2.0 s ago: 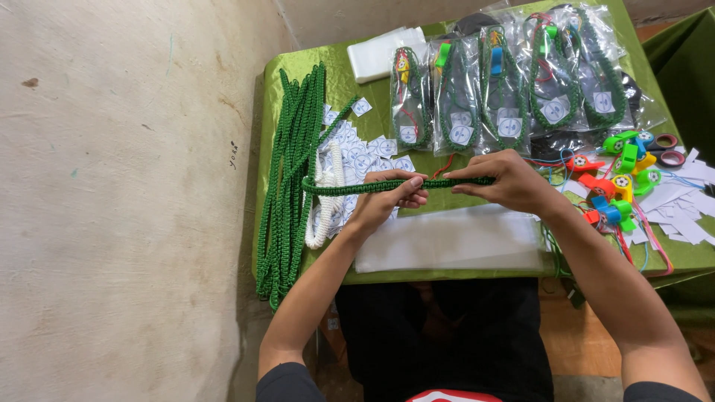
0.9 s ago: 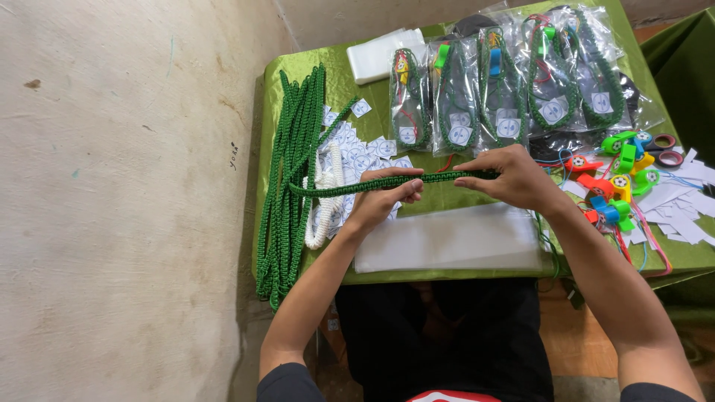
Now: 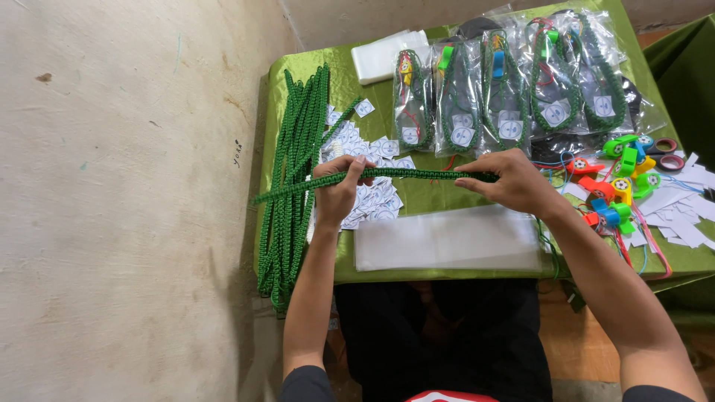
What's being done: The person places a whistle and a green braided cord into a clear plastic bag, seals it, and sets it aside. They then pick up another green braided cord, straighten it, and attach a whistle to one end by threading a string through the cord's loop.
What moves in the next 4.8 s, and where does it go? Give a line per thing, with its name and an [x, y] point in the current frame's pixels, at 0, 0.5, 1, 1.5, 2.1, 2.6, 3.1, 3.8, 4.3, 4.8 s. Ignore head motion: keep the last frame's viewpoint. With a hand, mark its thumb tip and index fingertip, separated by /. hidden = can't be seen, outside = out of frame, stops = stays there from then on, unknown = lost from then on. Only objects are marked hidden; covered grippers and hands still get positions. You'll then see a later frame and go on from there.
green braided cord: [374, 172] [371, 166] [368, 175] [367, 170] [367, 178] [365, 173] [368, 171] [369, 167] [356, 165] [359, 166]
left hand: [364, 157]/[375, 169] [332, 141]/[360, 149] [413, 186]/[416, 167] [413, 176]/[414, 167] [424, 186]/[426, 174] [416, 180]/[418, 169] [412, 175]/[414, 165] [404, 170]/[407, 161] [417, 182]/[419, 175] [422, 190]/[432, 179]
right hand: [462, 181]/[456, 170] [458, 183]/[452, 170] [452, 190]/[445, 177] [453, 182]/[446, 169] [449, 186]/[442, 175] [450, 186]/[444, 177] [458, 183]/[449, 168] [467, 180]/[457, 161] [462, 177]/[465, 208] [454, 191]/[457, 218]

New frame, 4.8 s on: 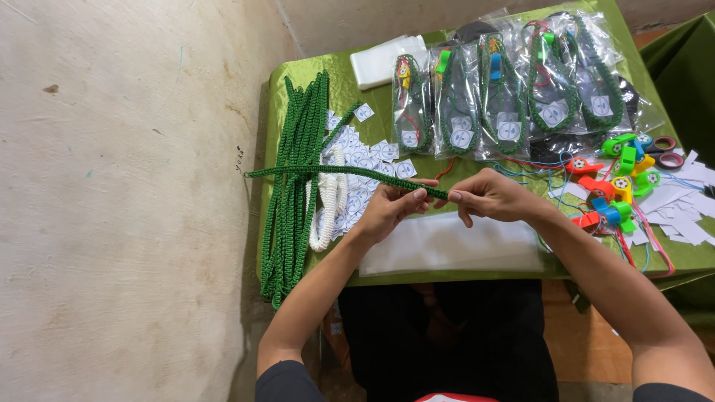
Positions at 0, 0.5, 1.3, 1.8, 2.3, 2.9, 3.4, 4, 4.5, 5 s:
green braided cord: [357, 171] [357, 171] [357, 171] [362, 174] [372, 177] [373, 176] [379, 176] [386, 179] [391, 175] [401, 182]
left hand: [420, 193]/[430, 182] [419, 189]/[427, 180] [412, 179]/[422, 175] [405, 174]/[411, 165] [426, 187]/[428, 174] [422, 182]/[425, 173] [411, 173]/[413, 166] [419, 178]/[421, 169] [410, 174]/[412, 165] [422, 182]/[423, 172]
right hand: [451, 193]/[455, 221] [458, 194]/[446, 207] [454, 187]/[449, 196] [468, 175]/[462, 182] [442, 188]/[435, 178] [446, 186]/[437, 177] [462, 178]/[458, 171] [444, 182]/[444, 173] [461, 174]/[458, 168] [441, 188]/[438, 177]

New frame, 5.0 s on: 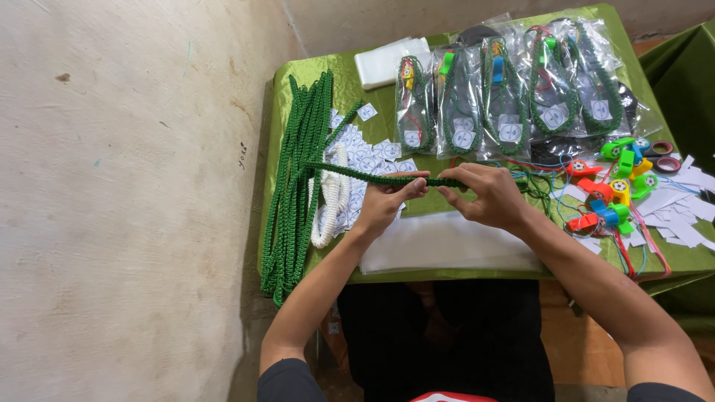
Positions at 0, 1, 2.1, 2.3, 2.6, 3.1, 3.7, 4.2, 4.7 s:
green braided cord: [402, 181] [413, 172] [416, 169] [415, 174] [414, 177] [414, 179] [415, 181] [412, 187] [412, 175]
left hand: [423, 182]/[424, 171] [406, 170]/[409, 162] [363, 152]/[379, 158] [348, 150]/[375, 160] [317, 151]/[347, 165] [304, 153]/[331, 164] [282, 158]/[305, 162] [279, 159]/[299, 167] [279, 157]/[299, 177]
right hand: [443, 187]/[440, 176] [453, 178]/[453, 160] [449, 179]/[446, 163] [444, 183]/[439, 167] [441, 184]/[434, 174] [439, 187]/[434, 176] [441, 187]/[435, 175] [442, 192]/[439, 178] [470, 167]/[474, 155]

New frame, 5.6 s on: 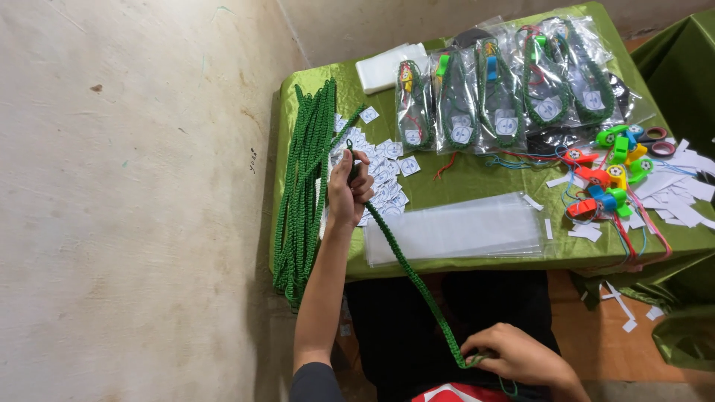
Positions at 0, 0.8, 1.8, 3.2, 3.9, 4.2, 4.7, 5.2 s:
green braided cord: [411, 274] [399, 273] [396, 267] [391, 257] [391, 250] [391, 251] [394, 252] [392, 259]
red-orange whistle with blue string: [582, 208] [581, 208] [456, 174] [538, 66] hidden hidden hidden hidden
left hand: [344, 152]/[363, 163] [403, 177]/[403, 190] [404, 177]/[403, 183] [409, 187]/[409, 161] [407, 176]/[392, 175] [412, 174]/[396, 176] [404, 165]/[412, 177] [412, 171]/[413, 190]
right hand: [479, 366]/[465, 357] [594, 209]/[588, 192] [466, 173]/[447, 166] [553, 57]/[554, 44] [422, 183]/[418, 172] [417, 190]/[412, 180] [423, 167]/[418, 164] [423, 175]/[420, 169]

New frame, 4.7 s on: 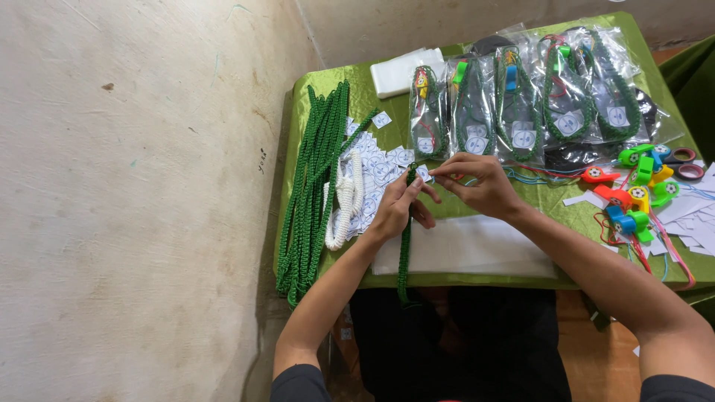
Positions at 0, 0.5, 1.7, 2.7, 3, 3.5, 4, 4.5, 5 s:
red-orange whistle with blue string: hidden hidden hidden hidden hidden [468, 205] [427, 204] [418, 175] [423, 175]
left hand: [418, 176]/[425, 189] [426, 183]/[425, 202] [428, 186]/[426, 208] [430, 188]/[424, 211] [432, 192]/[429, 212] [414, 179]/[426, 173] [405, 173]/[424, 174] [404, 173]/[414, 185] [402, 172]/[413, 187]
right hand: [437, 180]/[432, 176] [437, 187]/[435, 181] [438, 193]/[434, 190] [437, 191]/[433, 189] [440, 195]/[438, 195] [470, 145]/[465, 146] [532, 107]/[530, 104] [573, 92]/[577, 90] [438, 173]/[441, 147]

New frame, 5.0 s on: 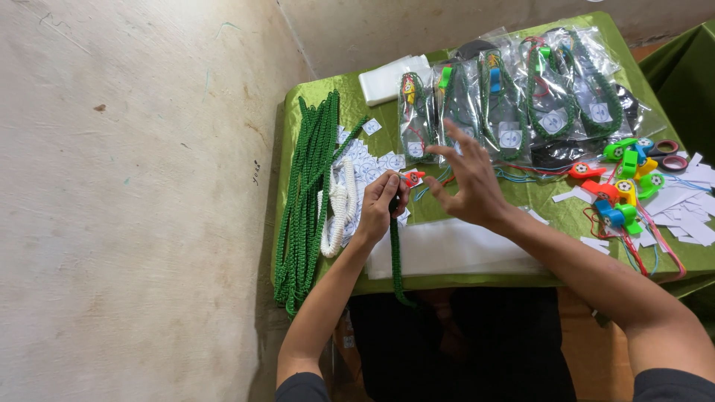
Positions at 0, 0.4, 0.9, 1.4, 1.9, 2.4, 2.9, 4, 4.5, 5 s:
red-orange whistle with blue string: [413, 179] [416, 185] [408, 184] [429, 196] [417, 193] [393, 167] [418, 189] [429, 204] hidden hidden
left hand: [393, 177]/[404, 191] [397, 179]/[408, 194] [394, 177]/[406, 191] [414, 191]/[424, 202] [390, 182]/[405, 190] [375, 171]/[390, 167] [418, 195]/[422, 194] [419, 201]/[420, 212] [420, 196]/[422, 205] [419, 192]/[423, 189]
right hand: [427, 176]/[428, 150] [423, 193]/[423, 168] [433, 183]/[426, 179] [447, 167]/[434, 161] [427, 183]/[414, 179] [421, 196]/[408, 193] [432, 179]/[426, 176] [423, 195]/[422, 194] [425, 192]/[424, 191] [427, 186]/[426, 185]

